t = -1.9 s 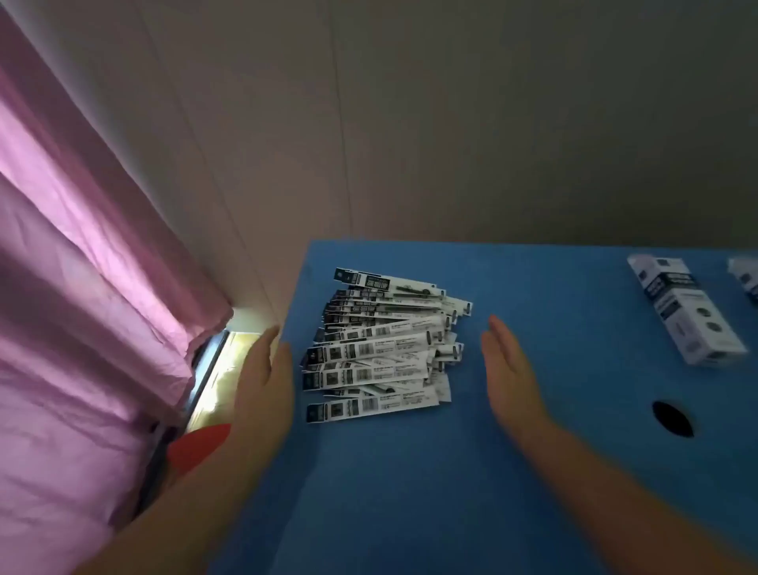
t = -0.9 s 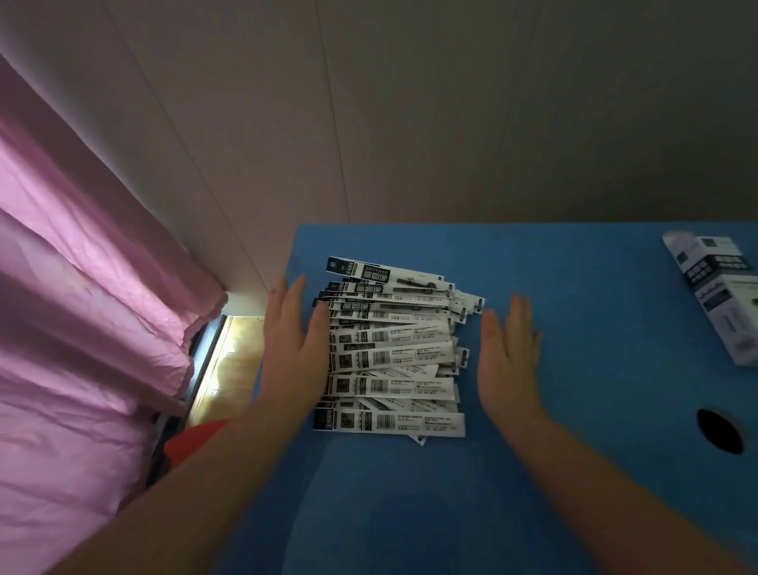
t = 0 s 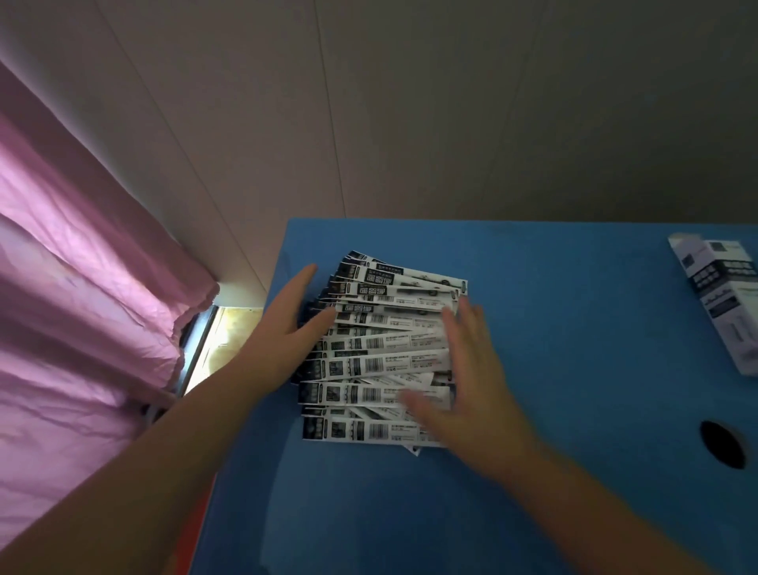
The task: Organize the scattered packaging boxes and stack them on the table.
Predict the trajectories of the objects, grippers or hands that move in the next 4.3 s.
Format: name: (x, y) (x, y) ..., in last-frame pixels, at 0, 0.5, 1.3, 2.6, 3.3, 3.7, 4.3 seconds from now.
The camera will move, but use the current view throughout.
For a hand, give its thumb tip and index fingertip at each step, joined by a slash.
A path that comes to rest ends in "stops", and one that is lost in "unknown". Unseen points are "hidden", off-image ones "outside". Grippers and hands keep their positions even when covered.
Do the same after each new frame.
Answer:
large pile of pen refill packets: (381, 352) (385, 340) (384, 338) (380, 314) stops
small bunch of pen refill packets: hidden hidden hidden (386, 358) (464, 391) (616, 444) (743, 429)
left hand: (336, 309)/(315, 257) (388, 426)/(370, 332) (401, 424)/(393, 345) (381, 399)/(386, 379) (477, 453)/(478, 458) (712, 554)/(713, 562) outside
right hand: (399, 393)/(442, 303) (419, 417)/(409, 352) (434, 423)/(458, 332) (569, 544)/(593, 438) outside/(714, 502) outside outside

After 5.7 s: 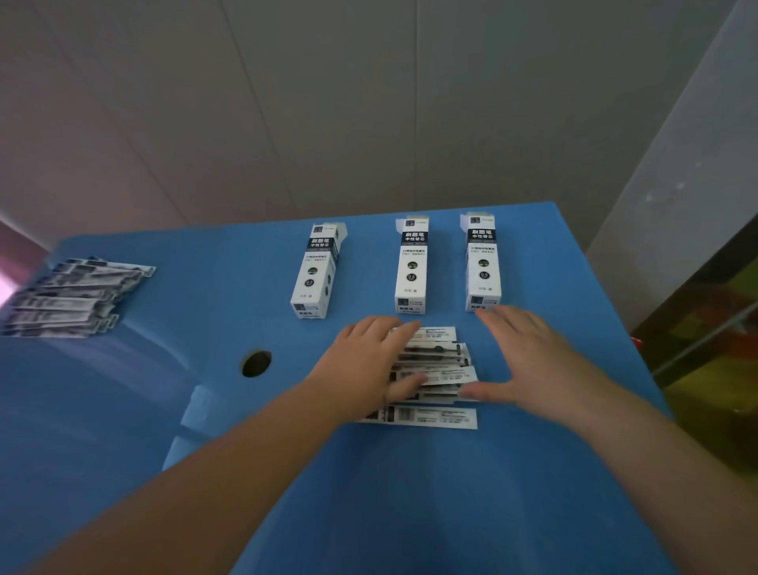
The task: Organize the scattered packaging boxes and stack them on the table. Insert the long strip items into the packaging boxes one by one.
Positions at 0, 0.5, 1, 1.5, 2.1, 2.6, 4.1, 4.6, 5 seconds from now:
small bunch of pen refill packets: (417, 379) (394, 388) stops
white and black refill box: (317, 270) (323, 267) (315, 267) (282, 341) (287, 348) (285, 355) (302, 356) (296, 356) (296, 358)
black and white refill packets: hidden hidden hidden hidden (391, 372) (395, 329) hidden hidden hidden
left hand: (422, 373)/(413, 319) (340, 268)/(309, 249) (328, 279)/(299, 262) (313, 352)/(264, 319) (318, 363)/(268, 320) (317, 367)/(271, 338) (324, 369)/(284, 330) (322, 367)/(279, 335) (322, 369)/(281, 336)
right hand: (456, 392)/(476, 303) (441, 384)/(457, 318) (392, 390)/(401, 359) (405, 380)/(401, 378) (395, 379)/(401, 370) (380, 343)/(403, 347) (350, 315)/(349, 302) (408, 372)/(409, 372) (406, 356)/(423, 371)

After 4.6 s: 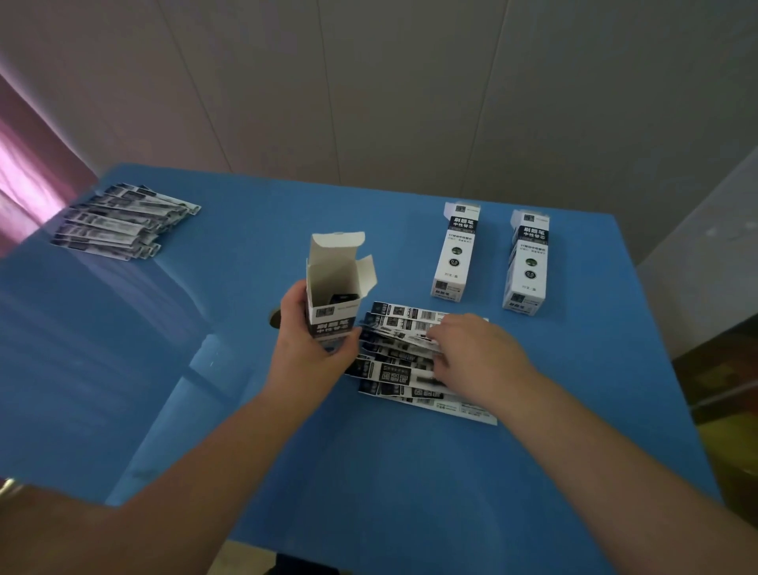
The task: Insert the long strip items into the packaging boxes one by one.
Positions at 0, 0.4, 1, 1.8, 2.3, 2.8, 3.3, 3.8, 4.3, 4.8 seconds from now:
black and white refill packets: (426, 343) (427, 337) (436, 302) (385, 237) hidden hidden hidden hidden hidden hidden
black and white refill packets: hidden hidden (423, 341) (423, 341) (423, 341) (425, 341) (432, 323) (452, 217) (440, 189) (394, 196)
right hand: (437, 354)/(437, 355) (439, 338)/(454, 356) (434, 318)/(437, 318) (351, 268)/(348, 254) (399, 267)/(392, 251) (427, 340)/(436, 338) (434, 330)/(437, 333) (418, 250)/(420, 236) (403, 224)/(407, 204) (355, 244)/(361, 235)

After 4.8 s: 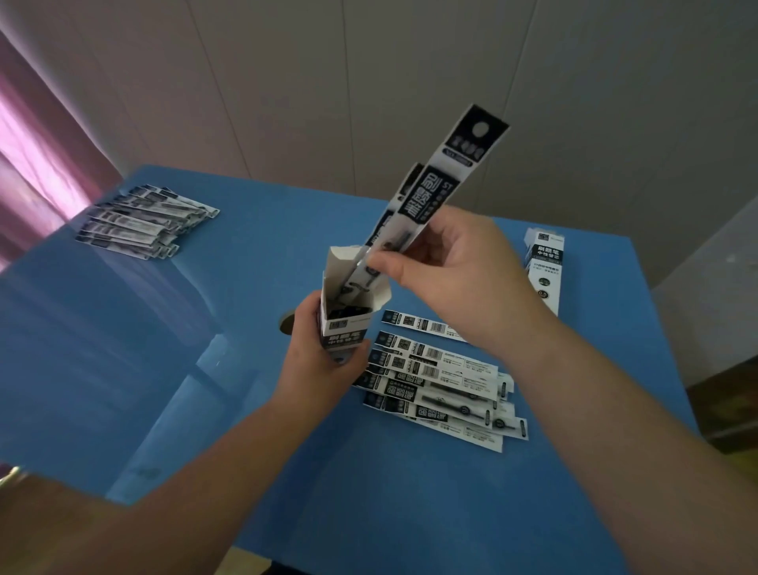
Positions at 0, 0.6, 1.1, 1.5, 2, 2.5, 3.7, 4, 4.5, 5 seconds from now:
black and white refill packets: (412, 213) (355, 296) hidden hidden hidden hidden hidden hidden hidden hidden
black and white refill packets: hidden (436, 357) (438, 357) (442, 357) (457, 342) (483, 215) (378, 204) (367, 257) (350, 287) (352, 293)
right hand: (371, 258)/(377, 249) (405, 311)/(414, 284) (438, 364)/(446, 371) (441, 364)/(456, 370) (449, 354)/(462, 353) (439, 253)/(443, 239) (341, 238)/(351, 228) (337, 288)/(356, 271) (357, 276)/(365, 280) (366, 274)/(361, 261)

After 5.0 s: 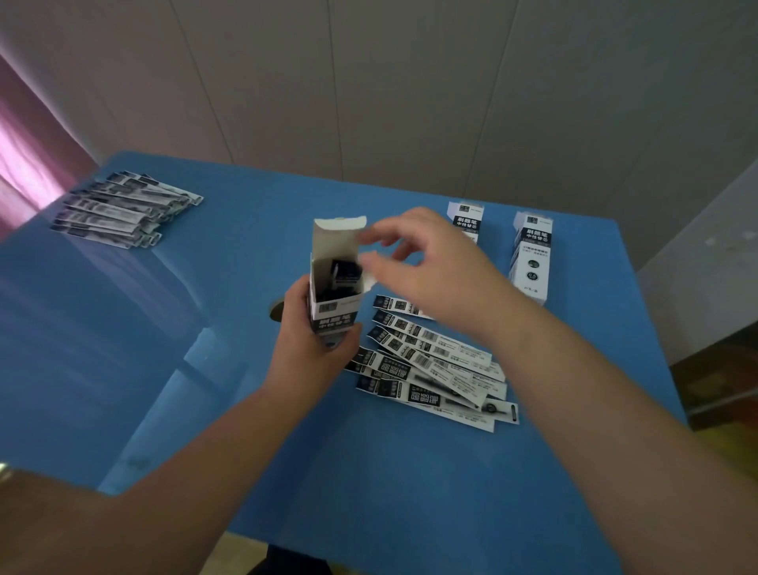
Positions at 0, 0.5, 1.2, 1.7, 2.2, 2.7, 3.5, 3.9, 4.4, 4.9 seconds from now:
black and white refill packets: (426, 365) (429, 351) (468, 251) (390, 231) (353, 280) hidden hidden hidden hidden hidden
black and white refill packets: hidden hidden hidden (426, 368) (426, 368) (426, 368) (428, 355) (430, 355) (470, 278) (441, 162)
right hand: (359, 254)/(353, 242) (427, 350)/(438, 354) (427, 278)/(435, 276) (356, 260)/(361, 258) (349, 269)/(344, 270) (406, 360)/(416, 338) (425, 364)/(432, 352) (423, 367)/(431, 349) (442, 291)/(449, 278) (394, 198)/(406, 190)

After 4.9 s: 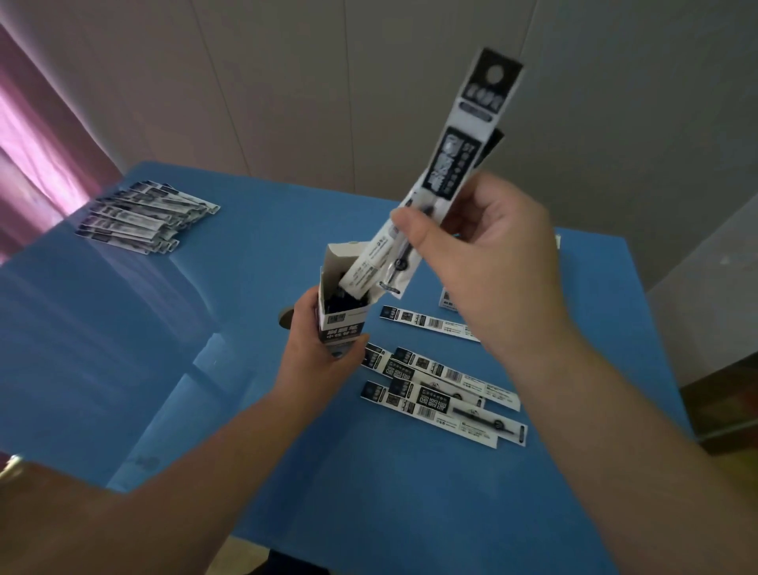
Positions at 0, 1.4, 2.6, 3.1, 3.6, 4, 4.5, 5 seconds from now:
black and white refill packets: (436, 187) (357, 292) hidden hidden hidden hidden hidden hidden
black and white refill packets: (456, 410) (456, 410) (448, 359) (456, 295) (438, 209) (415, 285) (374, 278) (370, 280)
left hand: (363, 336)/(337, 290) (365, 336)/(350, 288) (363, 335)/(340, 297) (361, 338)/(341, 300) (367, 339)/(354, 290) (370, 338)/(347, 290) (369, 337)/(354, 295) (371, 339)/(353, 292)
right hand: (400, 213)/(411, 206) (343, 294)/(349, 284) (444, 358)/(453, 369) (439, 284)/(433, 290) (425, 200)/(424, 238) (404, 267)/(406, 263) (348, 308)/(370, 312) (356, 277)/(380, 298)

